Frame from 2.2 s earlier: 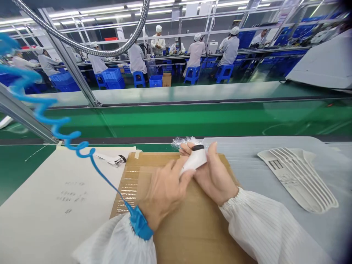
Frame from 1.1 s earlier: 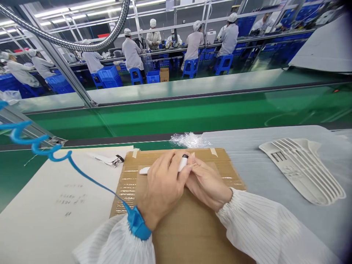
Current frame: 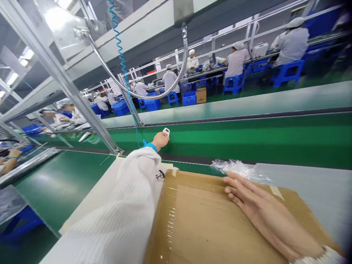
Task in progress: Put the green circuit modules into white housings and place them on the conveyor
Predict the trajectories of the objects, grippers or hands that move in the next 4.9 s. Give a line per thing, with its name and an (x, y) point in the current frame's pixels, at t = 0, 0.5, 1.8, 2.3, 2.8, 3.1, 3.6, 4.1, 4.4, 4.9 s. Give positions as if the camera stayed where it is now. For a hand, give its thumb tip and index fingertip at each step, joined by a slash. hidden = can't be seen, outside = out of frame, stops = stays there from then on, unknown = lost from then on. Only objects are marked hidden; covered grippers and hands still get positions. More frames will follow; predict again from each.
white thermometer with black tip: (166, 135) (131, 143) stops
thermometer body with green circuit board: (159, 175) (152, 174) (192, 168) (196, 171) (199, 176) (193, 179) (189, 176) (212, 177) (220, 179) (228, 183)
white housing cover: hidden hidden hidden hidden hidden hidden (202, 178) (214, 182) (219, 183) (229, 187)
left hand: (171, 134)/(168, 136) (149, 176)/(146, 172) (195, 169)/(194, 174) (201, 170)/(200, 174) (230, 191)/(216, 181) (227, 189)/(215, 181) (214, 179)/(210, 184) (216, 181)/(217, 170) (223, 187)/(228, 175) (231, 193)/(225, 182)
right hand: (233, 180)/(226, 172) (232, 182)/(227, 174) (245, 180)/(246, 186) (291, 182)/(293, 178) unknown

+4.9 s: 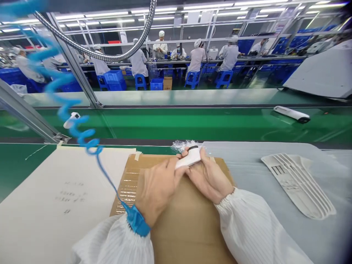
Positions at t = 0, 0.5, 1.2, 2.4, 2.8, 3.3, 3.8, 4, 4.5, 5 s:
thermometer body with green circuit board: (187, 159) (170, 166) (178, 164) (66, 120) stops
white housing cover: (188, 163) (170, 169) (177, 163) (66, 120) stops
left hand: (186, 168)/(182, 160) (189, 166)/(187, 155) (178, 155)/(178, 166) (163, 160)/(164, 156) (161, 160)/(162, 156) (161, 160)/(162, 156) (161, 161)/(163, 157) (161, 161)/(163, 157) stops
right hand: (200, 144)/(190, 151) (188, 155)/(181, 156) (199, 147)/(184, 147) (187, 156)/(183, 151) stops

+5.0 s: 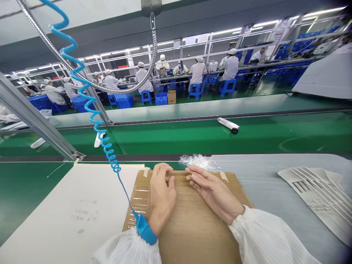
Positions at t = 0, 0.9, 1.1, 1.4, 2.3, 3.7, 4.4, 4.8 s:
thermometer body with green circuit board: (228, 125) (228, 125) (228, 125) (228, 125) (192, 126) (165, 175) (174, 181) (162, 174)
left hand: (169, 179)/(174, 172) (180, 174)/(173, 167) (173, 164)/(174, 168) (167, 160)/(170, 176) (172, 166)/(175, 179) (183, 177)/(184, 179) (191, 193)/(190, 188) (177, 174)/(175, 177)
right hand: (192, 174)/(189, 168) (193, 174)/(189, 168) (192, 174)/(189, 168) (192, 173)/(189, 168) (194, 133)/(195, 133) (188, 159)/(190, 157) (189, 167)/(185, 172) (203, 160)/(203, 164)

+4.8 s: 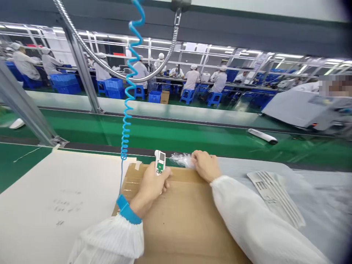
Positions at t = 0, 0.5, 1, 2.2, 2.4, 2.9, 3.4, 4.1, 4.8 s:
thermometer body with green circuit board: (159, 166) (169, 165) (172, 167) (199, 164) (205, 173) (199, 171) (200, 170) (135, 130) (107, 140)
white housing cover: hidden (274, 197) (198, 169) (210, 166) (212, 173) (207, 172) (205, 171) (135, 130) (107, 140)
left hand: (169, 168)/(166, 171) (173, 166)/(169, 171) (181, 167)/(176, 172) (183, 175)/(181, 167) (192, 187)/(188, 175) (183, 178)/(179, 164) (187, 181)/(184, 164) (133, 127)/(130, 126) (158, 165)/(159, 163)
right hand: (191, 158)/(191, 162) (266, 191)/(271, 193) (195, 163)/(195, 166) (187, 169)/(183, 161) (209, 158)/(192, 165) (194, 162)/(182, 164) (197, 161)/(186, 167) (184, 168)/(179, 164) (185, 169)/(182, 166)

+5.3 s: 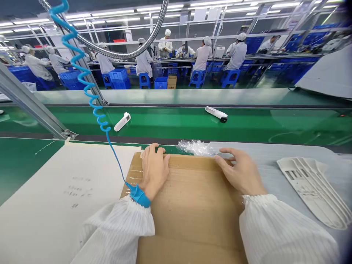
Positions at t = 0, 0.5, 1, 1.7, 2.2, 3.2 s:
thermometer body with green circuit board: (216, 114) (216, 114) (216, 114) (216, 114) (216, 114) (182, 158)
left hand: (166, 155)/(165, 152) (164, 153)/(161, 152) (168, 154)/(162, 155) (142, 143)/(141, 145) (157, 152)/(158, 149) (178, 166)/(182, 163)
right hand: (216, 156)/(218, 152) (203, 143)/(203, 148) (209, 145)/(209, 143) (206, 156)/(199, 156) (204, 128)/(200, 127) (201, 151)/(204, 151)

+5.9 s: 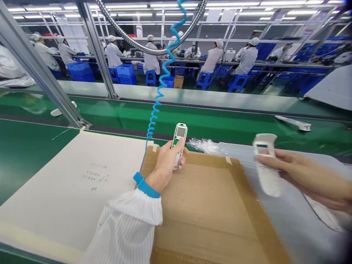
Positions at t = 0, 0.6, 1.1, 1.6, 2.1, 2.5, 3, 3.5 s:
thermometer body with green circuit board: (178, 143) (180, 148) (201, 154) (209, 161) (199, 157) (189, 162) (197, 161) (151, 123)
white housing cover: hidden (202, 156) (205, 159) (213, 164) (201, 162) (192, 165) (199, 158) (152, 123)
left hand: (185, 135)/(184, 147) (196, 152)/(189, 155) (197, 157)/(198, 150) (211, 173)/(206, 161) (206, 168)/(201, 152) (212, 161)/(210, 152) (202, 152)/(200, 161) (158, 126)/(157, 123)

